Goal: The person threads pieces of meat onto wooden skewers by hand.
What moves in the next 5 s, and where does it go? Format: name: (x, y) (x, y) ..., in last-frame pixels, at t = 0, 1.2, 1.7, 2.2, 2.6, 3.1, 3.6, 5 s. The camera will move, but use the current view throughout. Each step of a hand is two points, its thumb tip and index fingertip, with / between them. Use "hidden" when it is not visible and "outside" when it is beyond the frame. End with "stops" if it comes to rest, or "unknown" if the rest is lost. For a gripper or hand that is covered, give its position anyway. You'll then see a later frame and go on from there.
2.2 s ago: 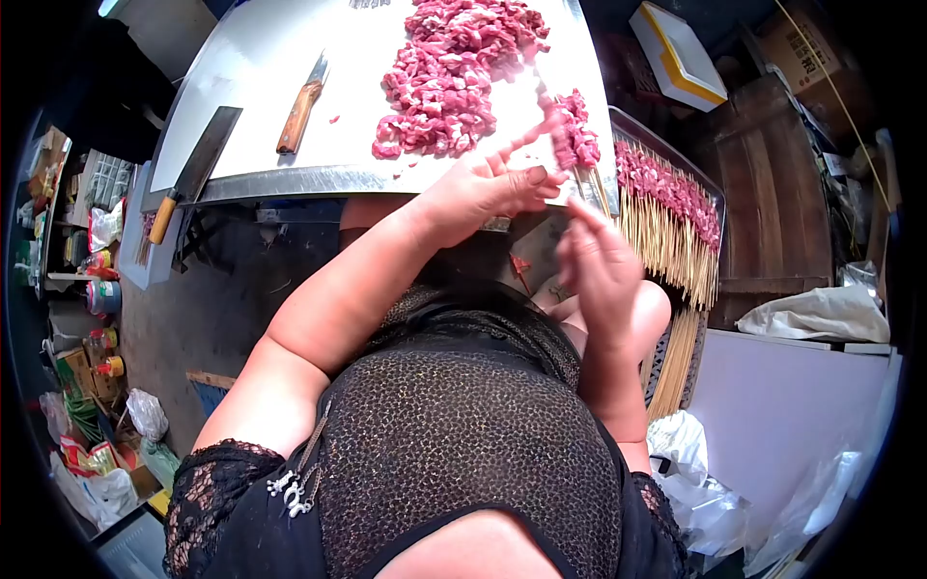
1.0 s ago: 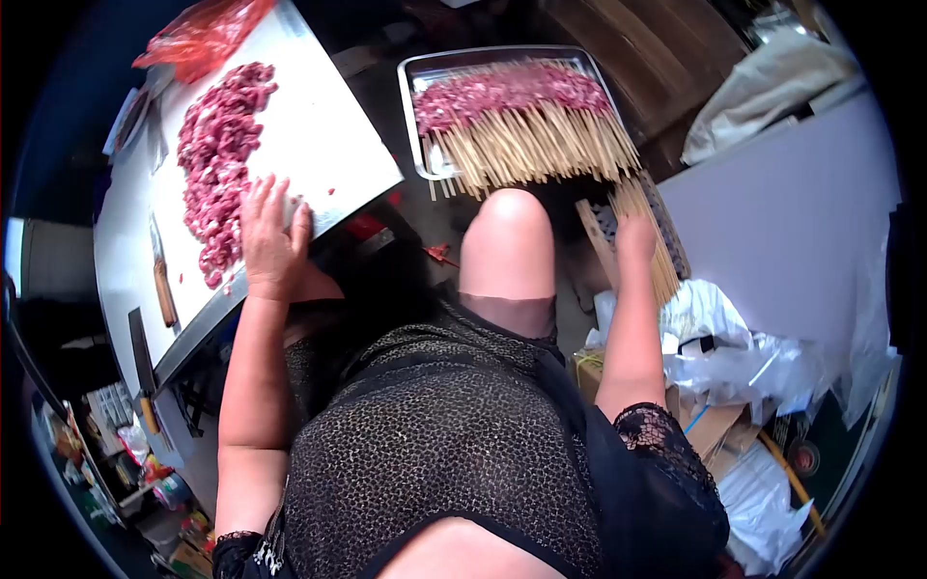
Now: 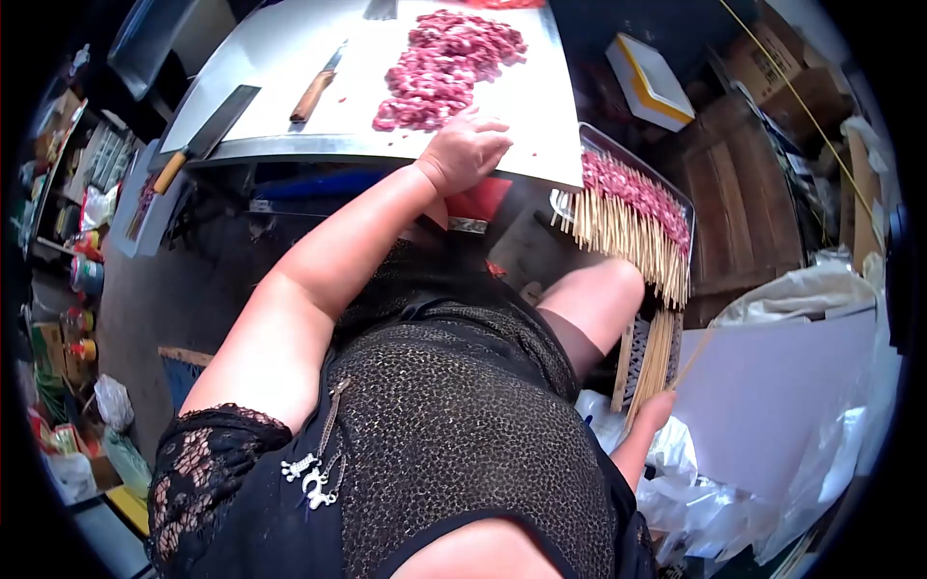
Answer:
bundle of bare wooden skewers: (687, 365) (524, 115) (523, 116) (537, 112) (525, 112) (517, 118) (526, 119) (526, 117)
left hand: (498, 149)/(505, 142) (448, 57)/(461, 62) (447, 35)/(453, 52) (449, 59)/(451, 52) (452, 62)/(446, 51) (444, 61)/(446, 56) (457, 67)/(462, 70) (451, 66)/(468, 66)
right hand: (672, 392)/(664, 394) (520, 184)/(512, 175) (521, 184)/(513, 177) (527, 180)/(519, 172) (515, 183)/(507, 176) (512, 185)/(503, 179) (514, 180)/(507, 172) (506, 184)/(500, 176)

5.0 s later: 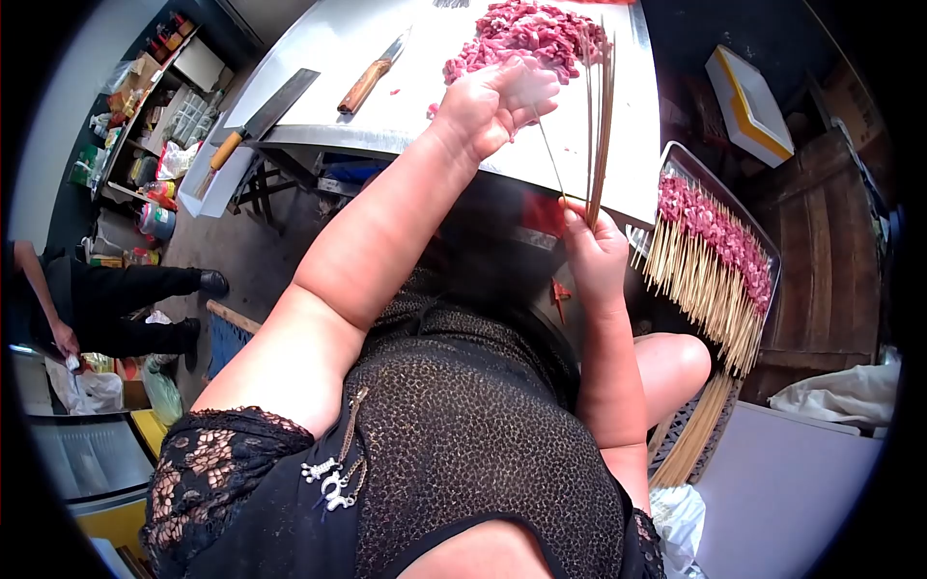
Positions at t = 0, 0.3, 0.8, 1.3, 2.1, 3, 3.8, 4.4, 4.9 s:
bundle of bare wooden skewers: (601, 133) (613, 134) (610, 133) (589, 126) (595, 138) (620, 134) (628, 114) (650, 124) (574, 125)
wooden skewer: (549, 148) (553, 146) (548, 146) (547, 144) (541, 141) (553, 150) (563, 121) (583, 121) (516, 139)
piece of raw meat: hidden hidden hidden hidden hidden (526, 101) (561, 113) (583, 121) (516, 140)
left hand: (510, 62)/(531, 63) (530, 77)/(549, 81) (521, 55)/(527, 56) (500, 52)/(524, 53) (504, 61)/(527, 62) (515, 68)/(539, 78) (539, 85)/(567, 87) (443, 97)/(444, 90) (467, 80)/(486, 83)
right hand: (568, 213)/(563, 203) (573, 210)/(561, 202) (572, 210)/(564, 202) (568, 213)/(567, 203) (562, 219)/(556, 209) (583, 222)/(574, 213) (580, 195)/(572, 185) (598, 201)/(592, 191) (552, 217)/(543, 206)

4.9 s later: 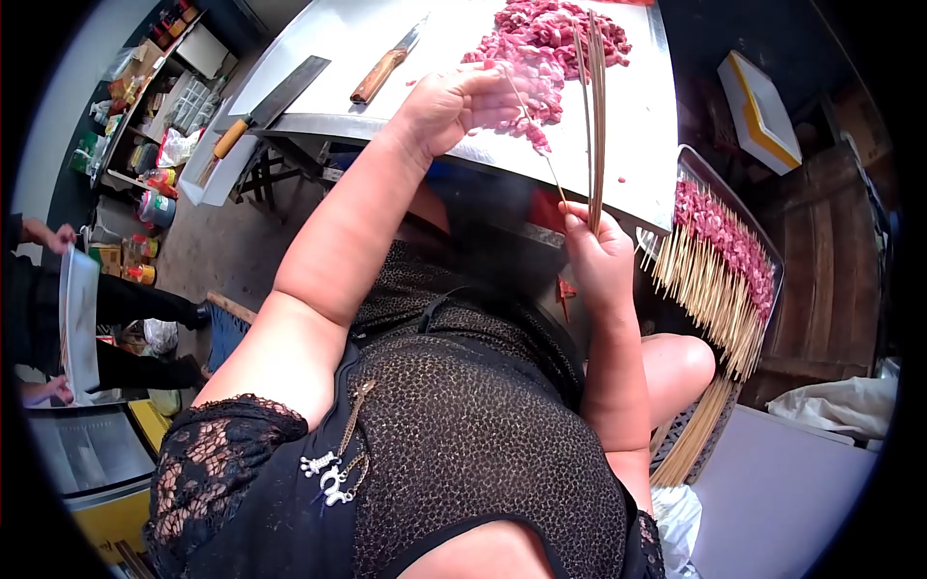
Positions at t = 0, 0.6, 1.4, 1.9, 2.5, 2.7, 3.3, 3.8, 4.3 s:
bundle of bare wooden skewers: (597, 127) (607, 134) (618, 130) (626, 134) (631, 138) (669, 137) (644, 125) (619, 136) (621, 141)
wooden skewer: (537, 138) (543, 140) (557, 138) (565, 148) (567, 144) (596, 129) (567, 133) (556, 146) (560, 147)
piece of raw meat: (537, 139) (545, 142) (558, 140) (565, 148) (567, 144) (599, 136) (569, 137) (557, 149) (561, 149)
left hand: (492, 75)/(510, 79) (515, 66)/(526, 69) (506, 49)/(523, 55) (520, 61)/(540, 69) (555, 104)/(573, 109) (578, 115)/(578, 96) (516, 40)/(531, 47) (522, 51)/(537, 56) (531, 70)/(547, 73)
right hand: (571, 218)/(562, 208) (575, 223)/(567, 213) (583, 222)/(577, 209) (596, 228)/(590, 217) (589, 223)/(580, 213) (612, 212)/(603, 202) (598, 216)/(588, 206) (588, 225)/(580, 216) (589, 224)/(583, 214)

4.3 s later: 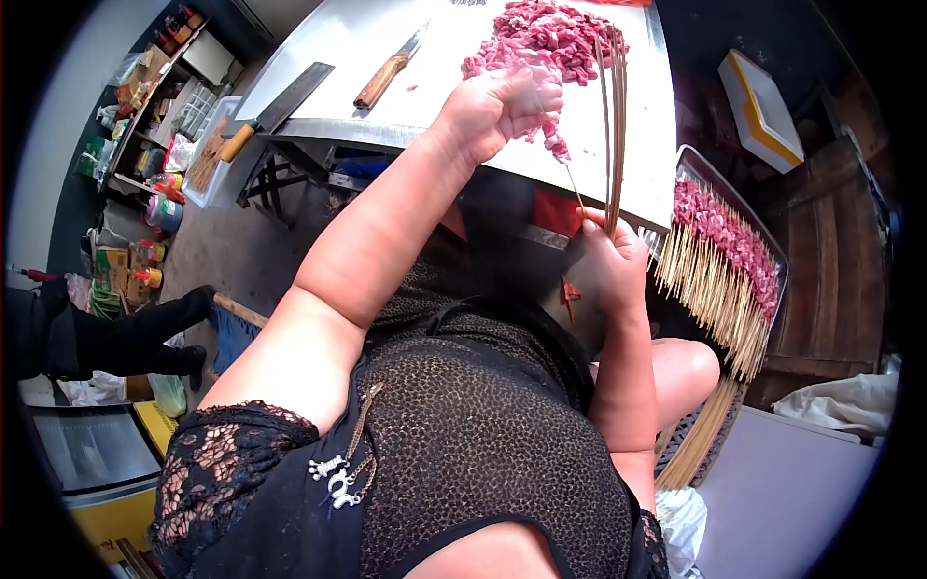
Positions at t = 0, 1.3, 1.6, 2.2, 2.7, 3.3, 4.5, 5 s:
bundle of bare wooden skewers: (617, 139) (610, 139) (625, 139) (696, 153) (735, 101) (567, 117) (593, 148) (595, 146)
wooden skewer: (558, 148) (561, 147) (566, 141) (618, 134) stops
wooden skewer: hidden hidden hidden hidden hidden (516, 113) (536, 148) (537, 148)
piece of raw meat: (559, 149) hidden hidden (621, 160) (624, 141) (624, 141) hidden hidden
left hand: (525, 72)/(542, 75) (539, 77)/(561, 86) (558, 75)/(585, 98) (537, 70)/(549, 69) (511, 72)/(504, 66) (476, 53)/(495, 50) (487, 66)/(504, 68) (490, 66)/(508, 72)
right hand: (587, 222)/(581, 212) (584, 221)/(581, 206) (580, 221)/(571, 207) (626, 234)/(621, 218) (687, 186)/(677, 176) (555, 190)/(544, 191) (567, 229)/(564, 220) (574, 225)/(571, 215)

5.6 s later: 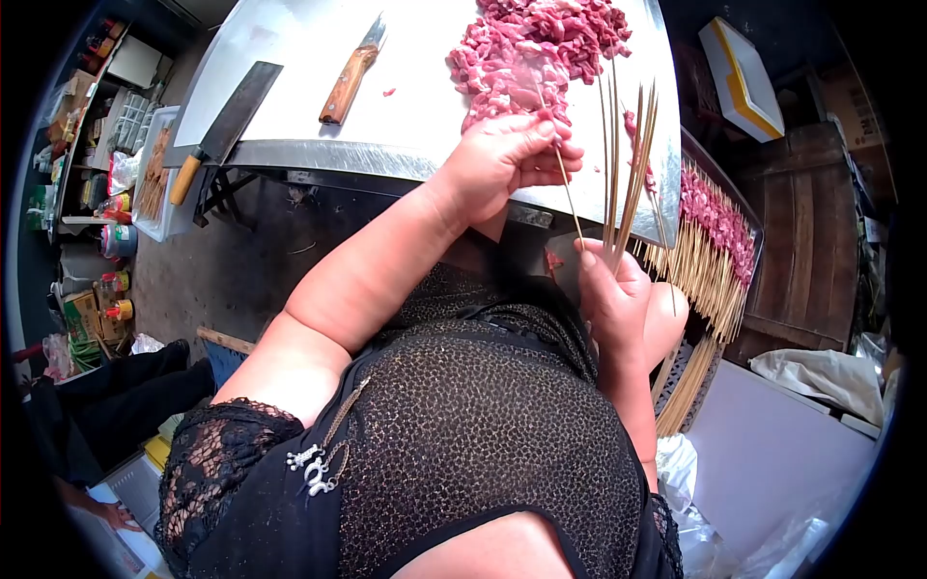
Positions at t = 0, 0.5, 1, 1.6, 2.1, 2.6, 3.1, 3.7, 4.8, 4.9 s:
bundle of bare wooden skewers: (632, 174) (665, 163) (623, 164) (634, 182) (634, 186) (647, 184) (625, 182) (671, 171) (628, 178) (628, 180)
wooden skewer: (563, 171) (593, 145) (551, 148) (564, 168) (565, 173) (573, 176) (560, 172) (591, 145) (562, 161) (561, 162)
piece of raw meat: (552, 130) (599, 178) (563, 187) (572, 205) (569, 208) (575, 207) (565, 199) (601, 187) (575, 197) (573, 203)
piece of raw meat: hidden hidden hidden hidden hidden (566, 99) (544, 136) (592, 146) (561, 156) (558, 159)
left hand: (546, 122)/(566, 135) (545, 44)/(540, 33) (509, 46)/(528, 52) (527, 70)/(552, 77) (544, 89)/(568, 94) (555, 95)/(582, 97) (534, 79)/(558, 93) (600, 155)/(612, 154) (502, 68)/(529, 74) (511, 65)/(540, 70)
right hand: (586, 255)/(579, 242) (613, 236)/(606, 223) (585, 241)/(578, 229) (588, 256)/(583, 245) (585, 258)/(579, 245) (588, 265)/(582, 252) (582, 257)/(578, 242) (610, 245)/(604, 229) (592, 251)/(585, 239) (593, 255)/(588, 241)

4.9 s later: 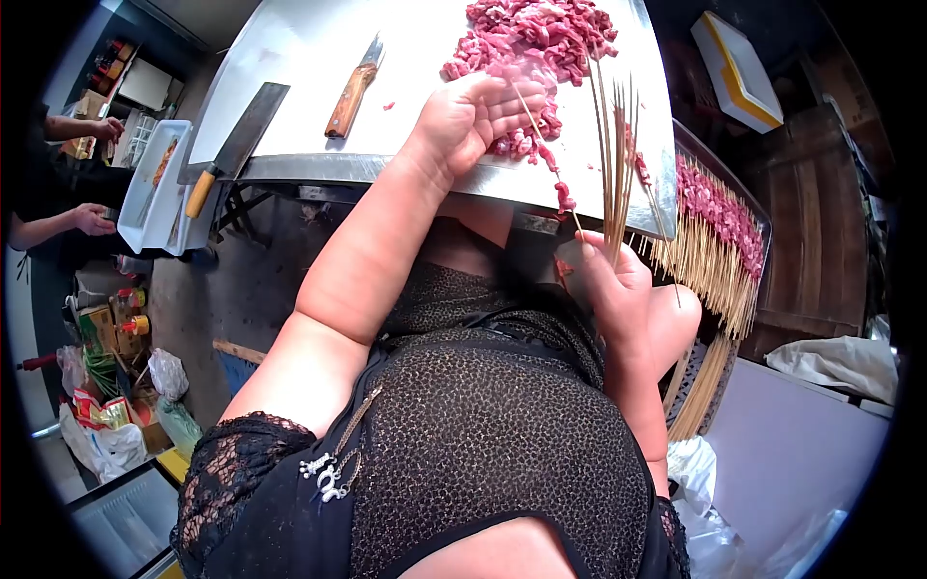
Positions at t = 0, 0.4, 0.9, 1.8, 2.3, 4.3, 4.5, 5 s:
bundle of bare wooden skewers: (617, 171) (617, 173) (621, 171) (637, 176) (644, 177) hidden (674, 181) (669, 185)
wooden skewer: (550, 159) (550, 165) (558, 162) (560, 171) (579, 178) hidden (610, 156) (607, 160)
piece of raw meat: (565, 198) (565, 204) (567, 190) (577, 209) (596, 209) hidden (618, 201) (613, 201)
piece of raw meat: (547, 156) (549, 162) (551, 148) (559, 168) (574, 170) hidden (612, 160) (607, 160)
left hand: (494, 71)/(523, 73) (500, 69)/(528, 71) (525, 91)/(551, 102) (498, 75)/(521, 73) (526, 96)/(546, 103) (545, 104)/(542, 94) (548, 125)/(547, 113) (552, 137)/(530, 125)
right hand: (588, 247)/(583, 234) (586, 252)/(580, 239) (590, 242)/(581, 231) (596, 261)/(592, 248) (626, 256)/(620, 242) unknown

